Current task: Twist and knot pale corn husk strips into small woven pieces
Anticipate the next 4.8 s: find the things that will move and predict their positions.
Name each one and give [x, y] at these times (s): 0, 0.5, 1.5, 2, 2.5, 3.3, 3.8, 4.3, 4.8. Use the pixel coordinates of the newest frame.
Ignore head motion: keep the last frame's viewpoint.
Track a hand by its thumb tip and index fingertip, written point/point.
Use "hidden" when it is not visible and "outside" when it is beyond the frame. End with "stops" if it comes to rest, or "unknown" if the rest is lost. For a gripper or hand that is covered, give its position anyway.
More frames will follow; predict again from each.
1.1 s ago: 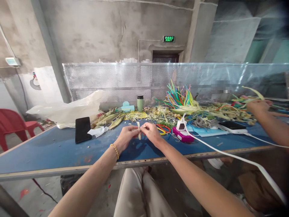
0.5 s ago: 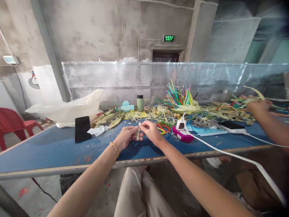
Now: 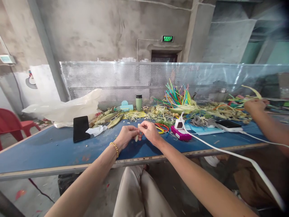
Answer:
left hand: [144, 131]/[140, 133] [143, 129]/[142, 134] [144, 133]/[140, 136] [141, 129]/[140, 131] [140, 131]/[137, 130] [139, 132]/[138, 127] [139, 128]/[135, 129] [141, 129]/[136, 130] [142, 129]/[138, 131]

